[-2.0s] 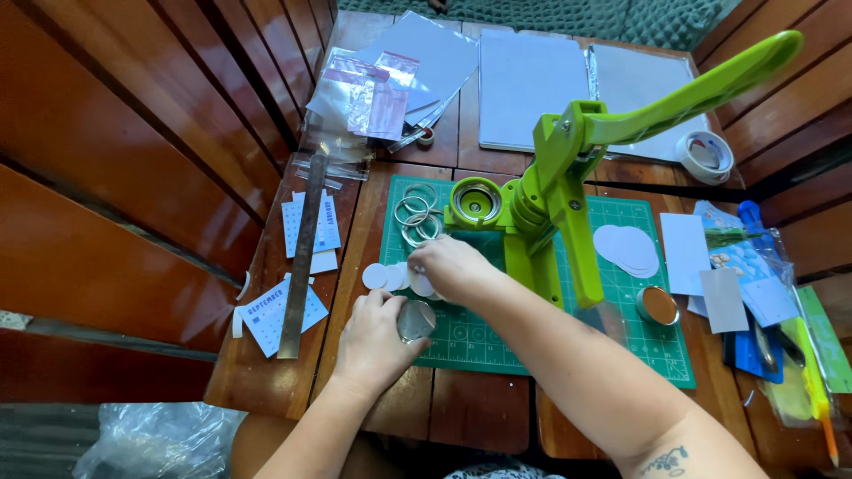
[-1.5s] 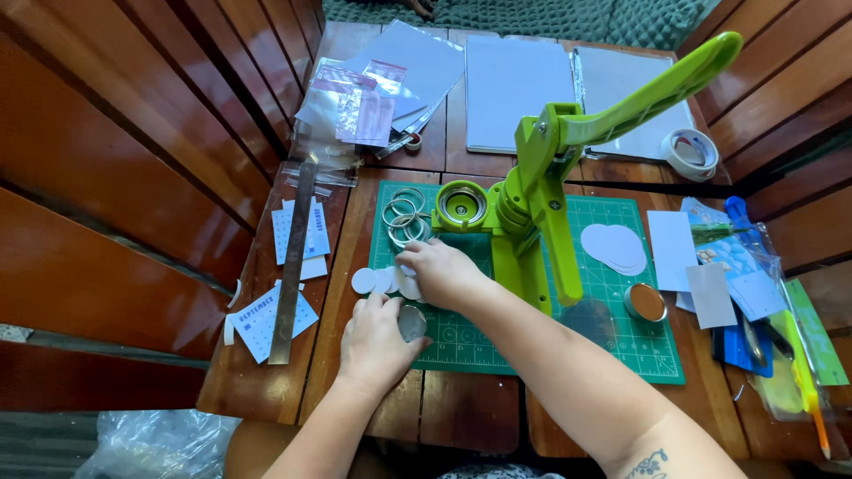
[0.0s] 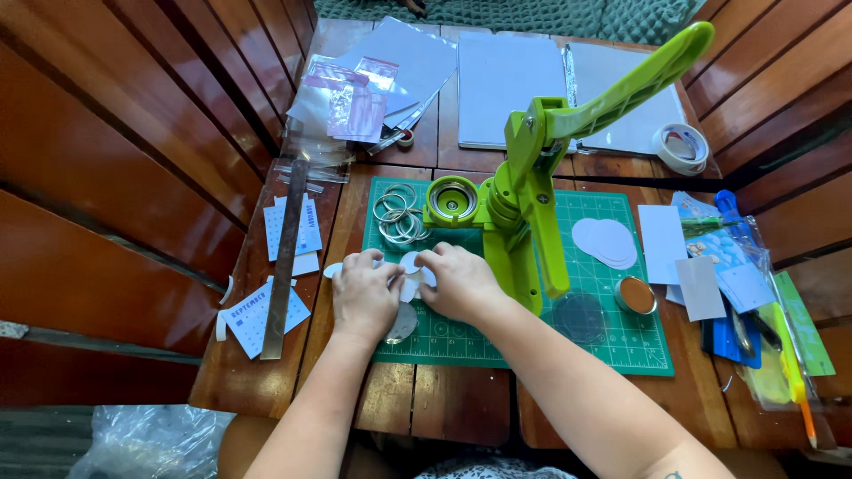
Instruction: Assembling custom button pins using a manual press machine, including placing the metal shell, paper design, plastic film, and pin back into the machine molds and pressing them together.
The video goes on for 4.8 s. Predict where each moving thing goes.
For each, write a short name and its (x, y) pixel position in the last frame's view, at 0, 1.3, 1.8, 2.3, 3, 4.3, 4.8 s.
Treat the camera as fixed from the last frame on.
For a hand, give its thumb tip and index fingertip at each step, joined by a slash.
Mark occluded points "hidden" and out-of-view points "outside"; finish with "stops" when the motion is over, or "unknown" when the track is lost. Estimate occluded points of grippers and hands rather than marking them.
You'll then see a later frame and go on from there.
small white adhesive disc: (426, 277) (434, 264) (431, 267) (437, 272) (444, 270) (476, 259) (464, 267)
left hand: (402, 277)/(400, 274) (427, 261)/(428, 261) (427, 265)/(427, 265) (435, 268)/(437, 269) (436, 273)/(438, 272) (423, 320)/(429, 325) (409, 332)/(389, 299)
right hand: (423, 284)/(420, 266) (430, 278)/(428, 247) (427, 282)/(426, 250) (447, 279)/(449, 252) (452, 281)/(452, 257) (485, 269)/(485, 245) (473, 274)/(469, 251)

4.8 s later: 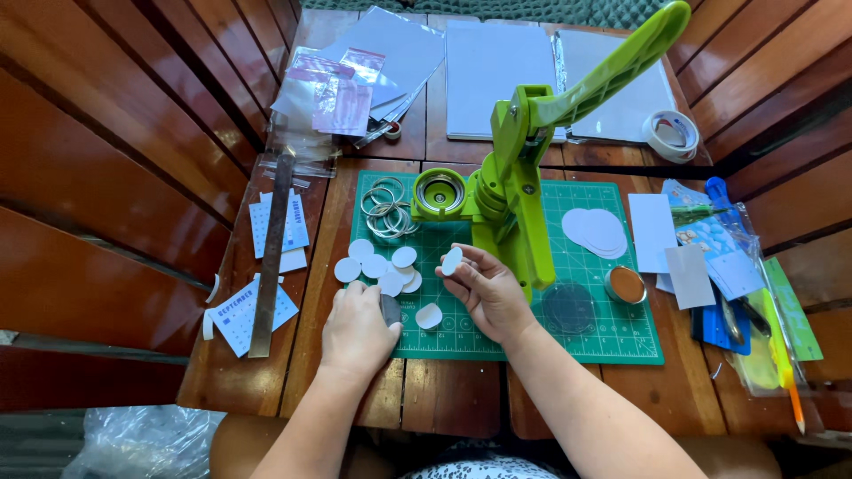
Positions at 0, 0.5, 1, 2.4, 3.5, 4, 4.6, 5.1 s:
small white adhesive disc: (451, 261) (443, 264) (442, 256) (414, 272) (413, 271) (415, 273) (415, 269) (413, 266)
round metal button back: (389, 310) (357, 263) (388, 258) (408, 270) (407, 272) (411, 273) (411, 269) (408, 267)
left hand: (397, 328)/(377, 295) (370, 278)/(364, 250) (380, 258)/(385, 238) (398, 281)/(404, 242) (404, 266)/(406, 244) (409, 273)/(411, 250) (414, 275)/(418, 243) (411, 270)/(409, 236)
right hand: (460, 268)/(457, 245) (449, 270)/(447, 246) (444, 265)/(448, 236) (413, 282)/(407, 253) (412, 272)/(411, 247) (422, 266)/(422, 258) (426, 256)/(428, 259) (421, 251)/(418, 248)

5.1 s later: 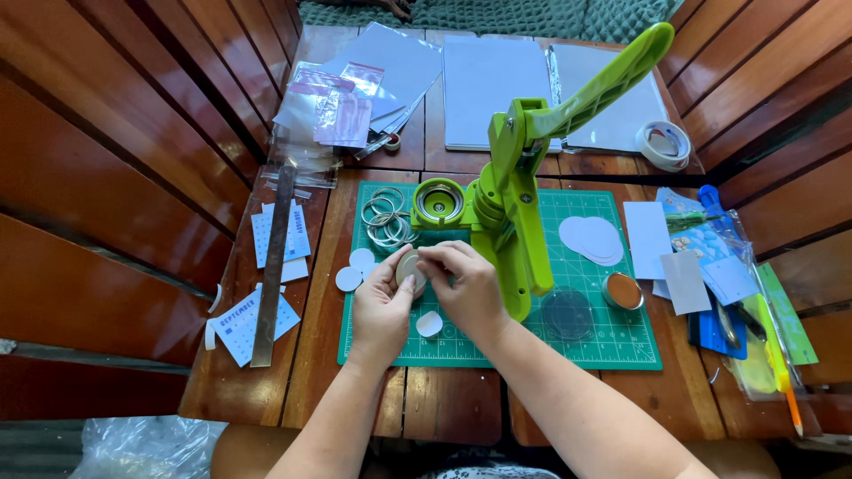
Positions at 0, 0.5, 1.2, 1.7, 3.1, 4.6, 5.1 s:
round metal button back: (410, 274) (412, 273) (414, 266) (408, 269) (401, 284) (433, 197) (442, 202)
round white backing paper: hidden hidden hidden (414, 274) (427, 323) stops
left hand: (413, 278)/(410, 244) (417, 278)/(411, 243) (421, 286)/(410, 239) (406, 277)/(403, 243) (379, 281)/(400, 250) (354, 280)/(362, 257) (355, 283)/(363, 260)
right hand: (422, 258)/(419, 256) (422, 259)/(424, 260) (422, 259)/(421, 262) (425, 270)/(420, 275) (414, 318)/(390, 253) (419, 213)/(429, 188) (433, 207)/(433, 184)

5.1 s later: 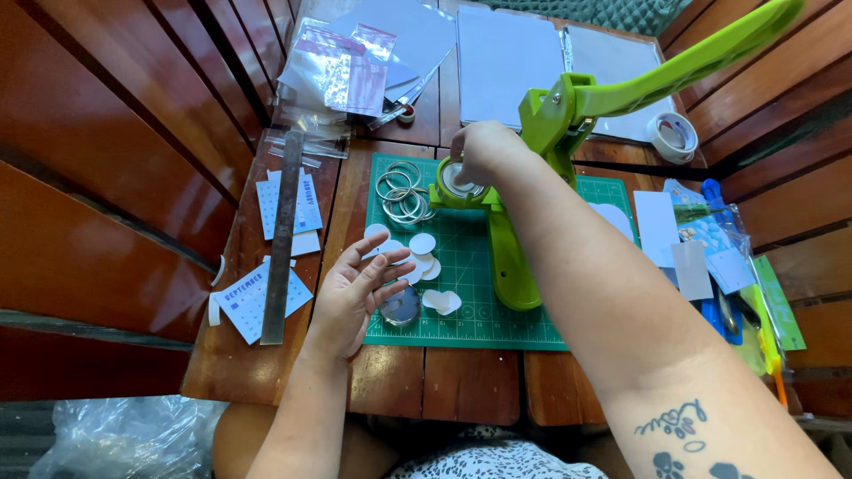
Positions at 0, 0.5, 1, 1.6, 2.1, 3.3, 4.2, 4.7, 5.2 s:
green rotating mold base: (461, 184) (461, 184) (461, 184) (461, 184) (461, 184) (461, 184) (506, 186) stops
left hand: (381, 258)/(385, 234) (382, 257)/(386, 233) (382, 257)/(387, 233) (385, 256)/(391, 233) (386, 257)/(392, 235) (444, 220)/(423, 155) (489, 211)/(488, 152) (415, 181)/(405, 143) (495, 213)/(490, 151)
right hand: (450, 183)/(450, 160) (465, 161)/(444, 167) (461, 158)/(439, 169) (464, 179)/(463, 169) (459, 184)/(464, 168) (632, 219)/(632, 201) (629, 247)/(626, 238) (626, 249)/(623, 242) (654, 225)/(657, 214)

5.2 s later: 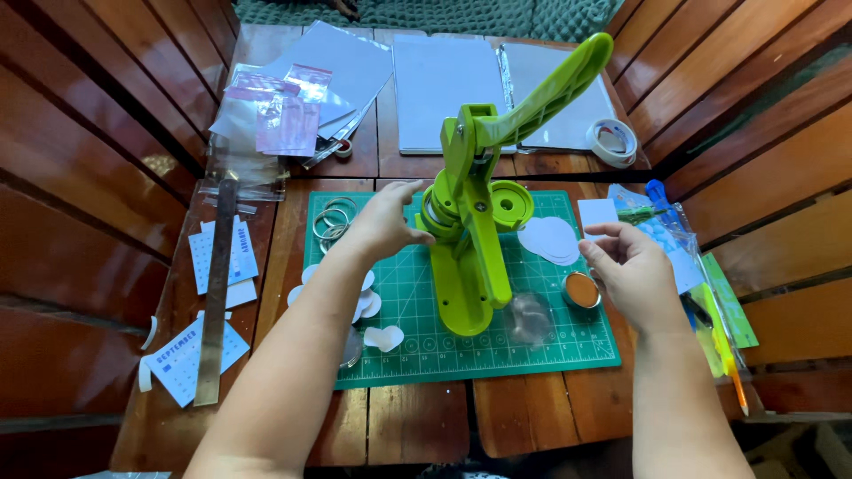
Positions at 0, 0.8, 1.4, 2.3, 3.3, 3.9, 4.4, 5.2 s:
green button press lever: (550, 96) (550, 96) (550, 96) (550, 96) (513, 192) (508, 202) (507, 208) (504, 214)
left hand: (431, 243)/(420, 181) (449, 237)/(441, 178) (458, 220)/(439, 162) (473, 241)/(489, 300) (474, 192)/(514, 240) (524, 166)/(529, 206) (527, 181)/(530, 209) (537, 202)/(525, 232)
right hand: (582, 242)/(585, 231) (586, 262)/(585, 251) (496, 214)/(493, 172) outside/(530, 1) (497, 220)/(519, 233) (481, 255)/(497, 217) (481, 256)/(491, 236) (468, 266)/(476, 244)

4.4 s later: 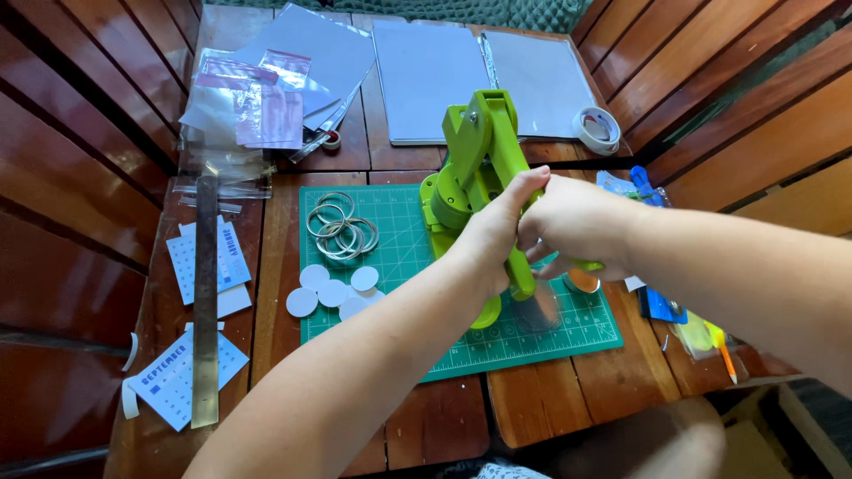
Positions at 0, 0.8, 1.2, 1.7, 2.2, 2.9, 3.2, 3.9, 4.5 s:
green button press lever: (530, 197) (530, 204) (532, 206) (524, 201) (522, 202) (525, 195) (527, 182) (553, 88) (553, 88)
green rotating mold base: (443, 217) (443, 217) (443, 217) (443, 217) (443, 217) (443, 217) (443, 217) (443, 217) (417, 203)
left hand: (557, 168)/(547, 198) (566, 190)/(540, 221) (566, 190)/(543, 216) (565, 189)/(538, 220) (564, 194)/(540, 221) (502, 156)/(528, 197) (484, 190)/(508, 226) (453, 197)/(479, 233) (368, 223)/(367, 193)
right hand: (507, 248)/(510, 227) (492, 259)/(494, 236) (499, 258)/(497, 252) (495, 260)/(494, 257) (495, 267)/(493, 267) (509, 251)/(509, 256) (514, 219)/(523, 220) (596, 88)/(560, 121) (517, 175)/(511, 188)

